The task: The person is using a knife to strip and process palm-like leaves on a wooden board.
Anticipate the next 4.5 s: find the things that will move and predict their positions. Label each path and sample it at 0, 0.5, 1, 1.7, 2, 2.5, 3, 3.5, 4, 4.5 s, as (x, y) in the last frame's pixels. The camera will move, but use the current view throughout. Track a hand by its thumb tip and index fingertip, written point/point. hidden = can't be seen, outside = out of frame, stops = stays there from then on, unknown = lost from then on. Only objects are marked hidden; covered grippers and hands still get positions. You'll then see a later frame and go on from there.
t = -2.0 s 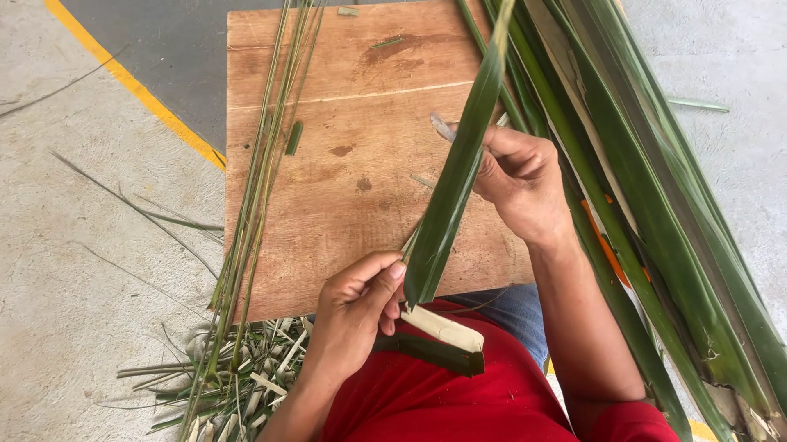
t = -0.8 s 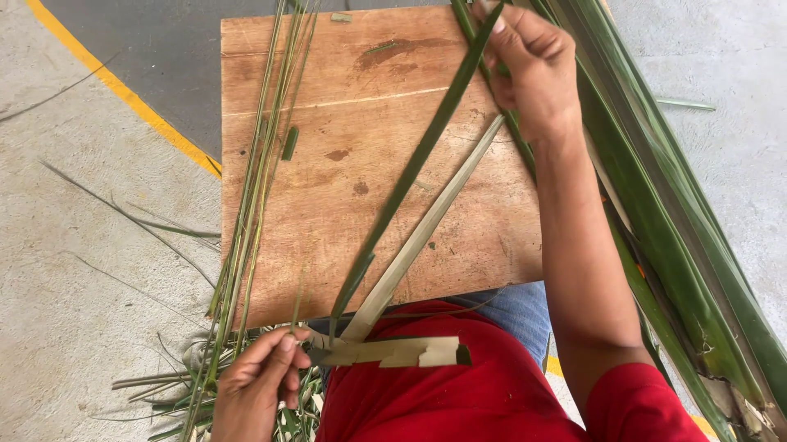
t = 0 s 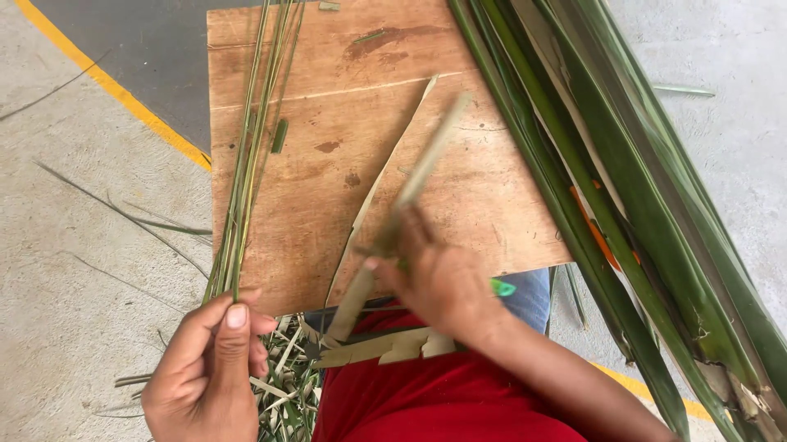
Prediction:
small green-handled knife: (437, 273) (351, 266) (378, 261) (457, 144) (489, 97) (595, 21) (534, 69) (479, 112) (398, 215) (396, 233)
palm leaflet midrib: (243, 184) (129, 146) (336, 154) (456, 137) (425, 134) (507, 84) (477, 100) (446, 117) (407, 110) (434, 122)
long palm leaf blade strips: (363, 280) (267, 322) (292, 347) (241, 312) (268, 297) (276, 349) hidden hidden hidden hidden
left hand: (232, 312)/(243, 292) (140, 292)/(152, 270) unknown
right hand: (381, 267)/(393, 228) (329, 297)/(310, 265) (340, 266)/(316, 259) outside/(508, 12) (468, 21)/(445, 55) outside unknown

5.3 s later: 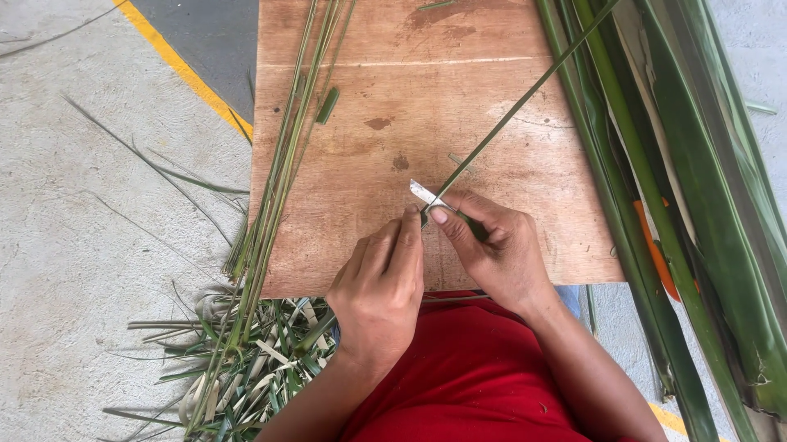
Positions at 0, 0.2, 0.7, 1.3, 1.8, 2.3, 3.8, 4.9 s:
small green-handled knife: (446, 209) (448, 209) (456, 204) (472, 159) (501, 113) (483, 164) (556, 99) (457, 202)
palm leaflet midrib: (516, 108) (516, 104) (521, 99) (501, 103) (479, 132) (507, 130) (503, 117) (495, 107)
thin green leaf sliver: hidden hidden hidden (440, 221) (451, 218) (455, 256) stops
left hand: (415, 231)/(410, 211) (414, 232)/(410, 214) (405, 242)/(402, 221) (382, 279)/(376, 259) (356, 321)/(350, 300) (411, 273)/(395, 236) (420, 259)/(422, 232) (430, 240)/(437, 223)
right hand: (435, 220)/(431, 201) (437, 219)/(429, 204) (440, 207)/(432, 180) (465, 166)/(461, 149) (494, 123)/(483, 109) (484, 181)/(467, 157) (553, 46)/(514, 51) (453, 218)/(436, 185)

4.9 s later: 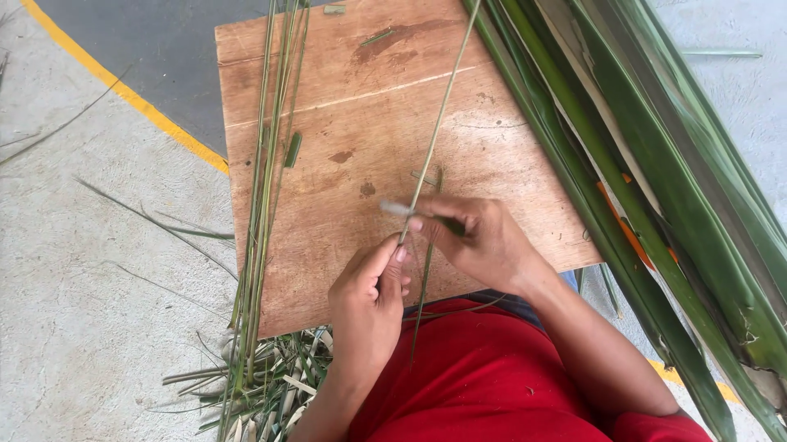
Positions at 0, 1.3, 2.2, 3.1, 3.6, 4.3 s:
small green-handled knife: (421, 216) (441, 176) (440, 156) (445, 173) (418, 220) (426, 183)
palm leaflet midrib: (440, 119) (461, 124) (443, 128) (471, 128) (434, 112) (441, 115)
left hand: (403, 256)/(409, 238) (409, 263)/(401, 244) (395, 268)/(390, 255) (407, 270)/(406, 260) (394, 252)/(401, 243) (405, 255)/(406, 225)
right hand: (419, 232)/(398, 203) (440, 193)/(424, 164) (434, 180)/(422, 152) (445, 185)/(431, 159) (420, 229)/(404, 192) (423, 199)/(416, 204)

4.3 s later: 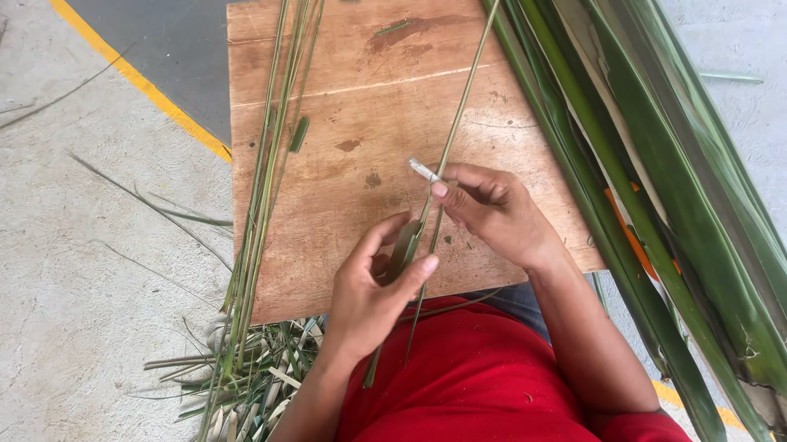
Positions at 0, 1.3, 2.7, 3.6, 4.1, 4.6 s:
small green-handled knife: (438, 180) (426, 205) (454, 138) (436, 195) (429, 203) (435, 168)
palm leaflet midrib: (459, 114) (443, 110) (443, 151) (440, 124) stops
left hand: (413, 250)/(414, 222) (393, 266)/(396, 246) (367, 338)/(368, 318) (407, 243)/(412, 224) (401, 245)/(408, 230) (389, 268)/(397, 253)
right hand: (434, 197)/(426, 201) (417, 221)/(399, 193) (454, 151)/(442, 135) (427, 208)/(410, 176) (421, 217)/(412, 187) (431, 177)/(419, 152)

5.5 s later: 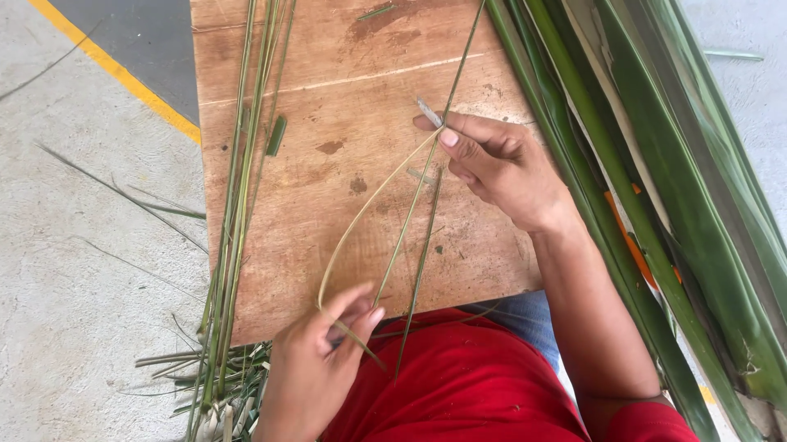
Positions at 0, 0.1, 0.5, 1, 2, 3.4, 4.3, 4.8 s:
small green-handled knife: (438, 123) (435, 127) (430, 157) (443, 116) (458, 78) (469, 76) (464, 99) (468, 88)
palm leaflet midrib: (439, 135) (438, 130) (436, 108) (448, 105) (456, 94) (460, 103) (461, 84) (464, 102)
left hand: (375, 316)/(370, 281) (396, 283)/(387, 246) (421, 197)/(426, 186) (421, 216)/(423, 204) (420, 229)/(424, 219) (429, 243)/(426, 230) (450, 154)/(456, 142) (441, 222)/(444, 208)
right hand: (445, 137)/(422, 123) (440, 142)/(416, 129) (434, 171)/(417, 156) (449, 126)/(436, 124) (463, 95)/(447, 83) (476, 85)/(453, 75) (466, 112)/(454, 97) (474, 98)/(462, 87)

